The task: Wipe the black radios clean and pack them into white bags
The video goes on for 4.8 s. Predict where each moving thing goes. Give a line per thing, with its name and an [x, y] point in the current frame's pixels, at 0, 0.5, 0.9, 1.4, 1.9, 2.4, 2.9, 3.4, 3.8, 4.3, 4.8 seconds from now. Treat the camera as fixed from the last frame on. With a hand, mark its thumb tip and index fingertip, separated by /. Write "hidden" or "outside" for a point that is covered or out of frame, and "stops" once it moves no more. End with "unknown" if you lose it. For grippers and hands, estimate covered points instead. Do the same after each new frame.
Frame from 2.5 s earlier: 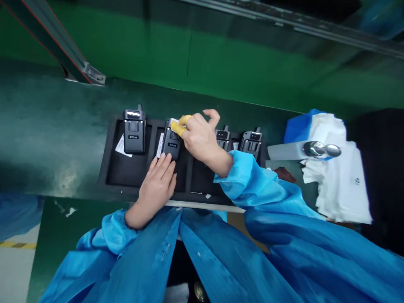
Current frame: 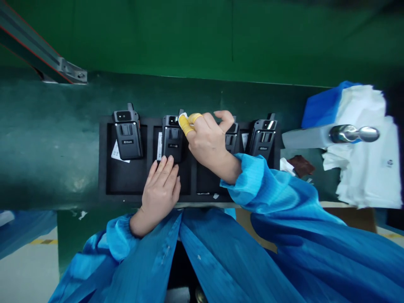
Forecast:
small white wiping cloth: [182, 116] [170, 114] [188, 127] [175, 143] [176, 145] [180, 144] [148, 110] [129, 119] [118, 114] [129, 139] [126, 140]
left hand: [176, 178]/[182, 165] [177, 178]/[180, 166] [177, 178]/[182, 166] [176, 178]/[179, 166] [176, 178]/[180, 167] [177, 178]/[180, 168] [146, 175]/[147, 162] [143, 172]/[144, 159] [143, 172]/[144, 160] [141, 173]/[142, 161] [140, 172]/[144, 161]
right hand: [190, 127]/[184, 133] [181, 122]/[177, 127] [200, 131]/[192, 135] [184, 152]/[182, 155] [185, 152]/[181, 155] [190, 150]/[183, 150] [160, 114]/[154, 117] [135, 119]/[140, 127] [127, 115]/[131, 123] [135, 140]/[138, 144] [133, 147]/[140, 153]

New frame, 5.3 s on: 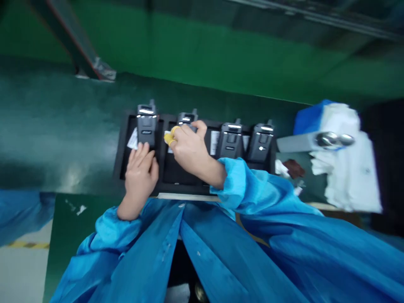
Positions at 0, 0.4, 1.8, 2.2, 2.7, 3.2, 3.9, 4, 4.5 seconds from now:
small white wiping cloth: [167, 135] [283, 164] [323, 127] [269, 122] [268, 121] [270, 125] [265, 121] [277, 122] [261, 143]
left hand: [152, 159]/[157, 151] [155, 158]/[158, 146] [259, 183]/[261, 168] [259, 183]/[261, 168] [258, 183]/[262, 168] [259, 183]/[264, 168] [260, 183]/[260, 168] stops
right hand: [173, 138]/[170, 146] [290, 175]/[277, 166] [334, 139]/[310, 133] [277, 129]/[260, 135] [277, 129]/[258, 134] [282, 134]/[264, 139] [273, 129]/[257, 132] [285, 129]/[267, 137] [269, 153]/[258, 156]

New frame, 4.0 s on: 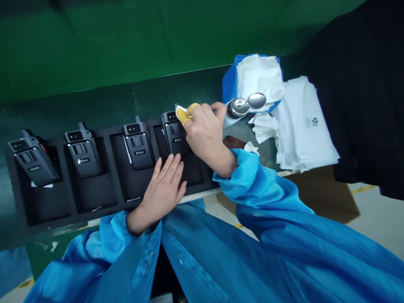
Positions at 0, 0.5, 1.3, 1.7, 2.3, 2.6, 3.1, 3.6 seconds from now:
small white wiping cloth: [179, 110] [175, 137] [237, 102] [168, 113] [167, 117] [127, 128] [140, 122] [140, 133]
left hand: [183, 180]/[184, 163] [184, 181]/[184, 162] [184, 180]/[184, 164] [183, 181]/[183, 164] [175, 184]/[179, 171] [148, 187]/[149, 172] [147, 185]/[149, 171] [143, 185]/[148, 170]
right hand: [186, 117]/[181, 127] [182, 146]/[182, 150] [248, 116]/[235, 114] [176, 121]/[173, 125] [178, 126]/[171, 131] [134, 135]/[138, 139] [149, 128]/[146, 131] [156, 138]/[145, 140]

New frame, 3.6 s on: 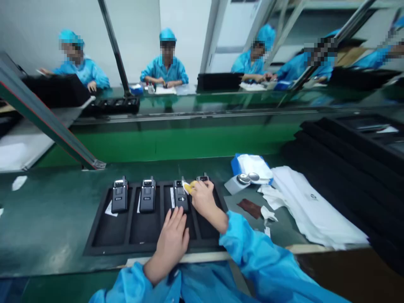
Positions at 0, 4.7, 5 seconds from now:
small white wiping cloth: [186, 186] [245, 178] [210, 188]
left hand: [183, 227]/[187, 216] [198, 230]/[203, 219] [186, 230]/[189, 216]
right hand: [195, 191]/[187, 192] [256, 191]/[250, 191] [222, 197]/[213, 195]

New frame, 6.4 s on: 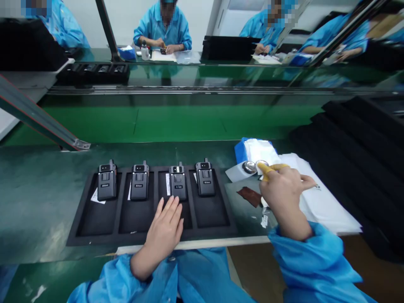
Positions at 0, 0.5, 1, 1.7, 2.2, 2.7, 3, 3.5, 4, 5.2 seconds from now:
small white wiping cloth: [259, 166] [208, 163] [137, 168] [148, 166] [140, 165] [146, 163] [137, 168] [149, 166] [149, 164] [129, 163]
left hand: [179, 218]/[184, 205] [153, 215]/[157, 202] [139, 212]/[142, 198] [138, 211]/[142, 197] [138, 210]/[142, 198] [138, 210]/[142, 198] [139, 210]/[142, 199] [139, 209]/[142, 198] [139, 210]/[143, 198] [112, 207]/[113, 196]
right hand: [266, 175]/[258, 174] [219, 172]/[211, 169] [143, 172]/[142, 173] [151, 169]/[151, 172] [142, 170]/[144, 173] [149, 167]/[150, 171] [140, 172]/[141, 175] [152, 169]/[153, 172] [153, 169]/[153, 173] [138, 167]/[132, 169]

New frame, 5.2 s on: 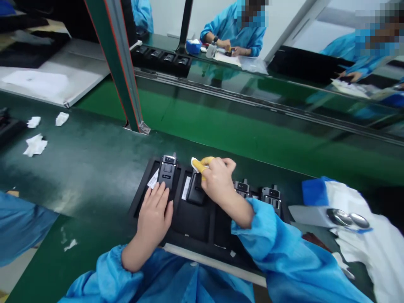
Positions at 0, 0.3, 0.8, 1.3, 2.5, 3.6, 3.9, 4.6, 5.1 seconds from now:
small white wiping cloth: [194, 162] [166, 154] [177, 155] [181, 161] [171, 177] [280, 226] [312, 240] [321, 248] [321, 248]
black handheld radio: [167, 173] [167, 173] [167, 173] [167, 173] [167, 173] [167, 173] [167, 172] [161, 171] [169, 164]
left hand: [171, 203]/[174, 191] [166, 200]/[169, 189] [166, 200]/[169, 190] [167, 199]/[169, 190] [166, 201]/[170, 194] [169, 193]/[161, 175] [175, 185]/[155, 167] [168, 178]/[148, 159] [167, 166]/[170, 168]
right hand: [204, 170]/[194, 169] [170, 160]/[168, 163] [180, 159]/[177, 161] [189, 164]/[184, 167] [174, 183]/[173, 186] unknown

